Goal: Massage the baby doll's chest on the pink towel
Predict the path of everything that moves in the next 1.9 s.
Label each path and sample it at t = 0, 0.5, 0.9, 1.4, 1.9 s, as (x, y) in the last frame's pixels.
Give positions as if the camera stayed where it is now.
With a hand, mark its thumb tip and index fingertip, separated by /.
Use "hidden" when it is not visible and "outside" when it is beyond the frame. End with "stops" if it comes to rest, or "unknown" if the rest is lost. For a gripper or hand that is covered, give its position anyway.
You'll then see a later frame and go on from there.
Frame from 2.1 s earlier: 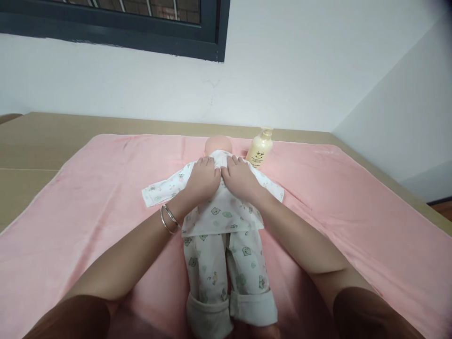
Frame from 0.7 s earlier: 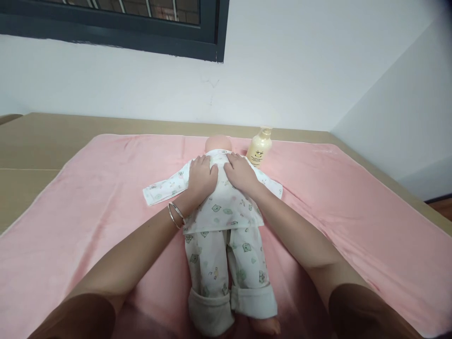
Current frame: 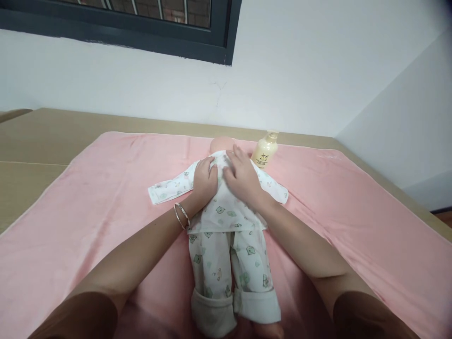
left hand: (214, 166)/(217, 159) (211, 163)/(217, 160) (214, 159)/(217, 157) (246, 103)/(257, 111) (257, 114)/(264, 120)
right hand: (227, 167)/(224, 154) (224, 165)/(221, 153) (242, 156)/(236, 148) (270, 129)/(275, 112) (268, 129)/(261, 128)

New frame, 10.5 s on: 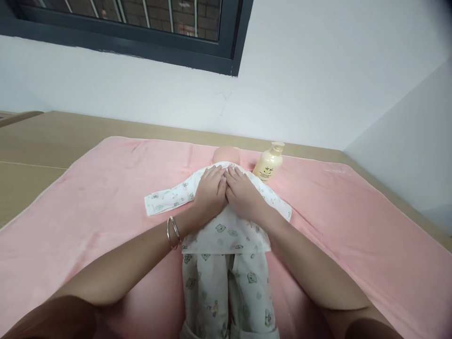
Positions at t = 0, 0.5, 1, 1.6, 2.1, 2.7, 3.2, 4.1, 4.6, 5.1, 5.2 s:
right hand: (227, 188)/(223, 173) (229, 182)/(236, 171) (232, 181)/(235, 171) (229, 188)/(231, 181) (231, 175)/(236, 170) (231, 179)/(233, 168) (235, 177)/(231, 173) (231, 180)/(232, 174) (232, 178)/(233, 174) (233, 176)/(231, 177) (231, 182)/(231, 175)

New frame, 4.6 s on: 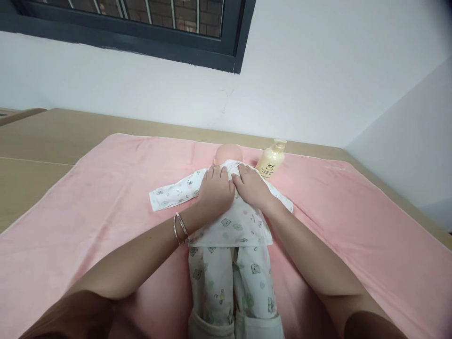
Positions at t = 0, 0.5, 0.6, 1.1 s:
left hand: (229, 179)/(226, 171) (230, 181)/(227, 169) (225, 178)/(226, 170) (219, 175)/(220, 163)
right hand: (235, 174)/(235, 170) (236, 173)/(234, 173) (233, 178)/(233, 171) (244, 168)/(243, 154)

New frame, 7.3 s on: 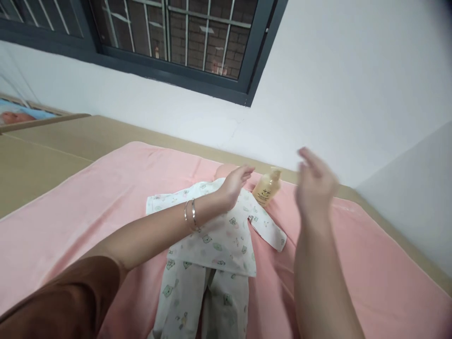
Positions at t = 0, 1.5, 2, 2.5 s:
left hand: (246, 165)/(255, 168) (210, 166)/(229, 167) (187, 175)/(241, 185) (165, 161)/(221, 174)

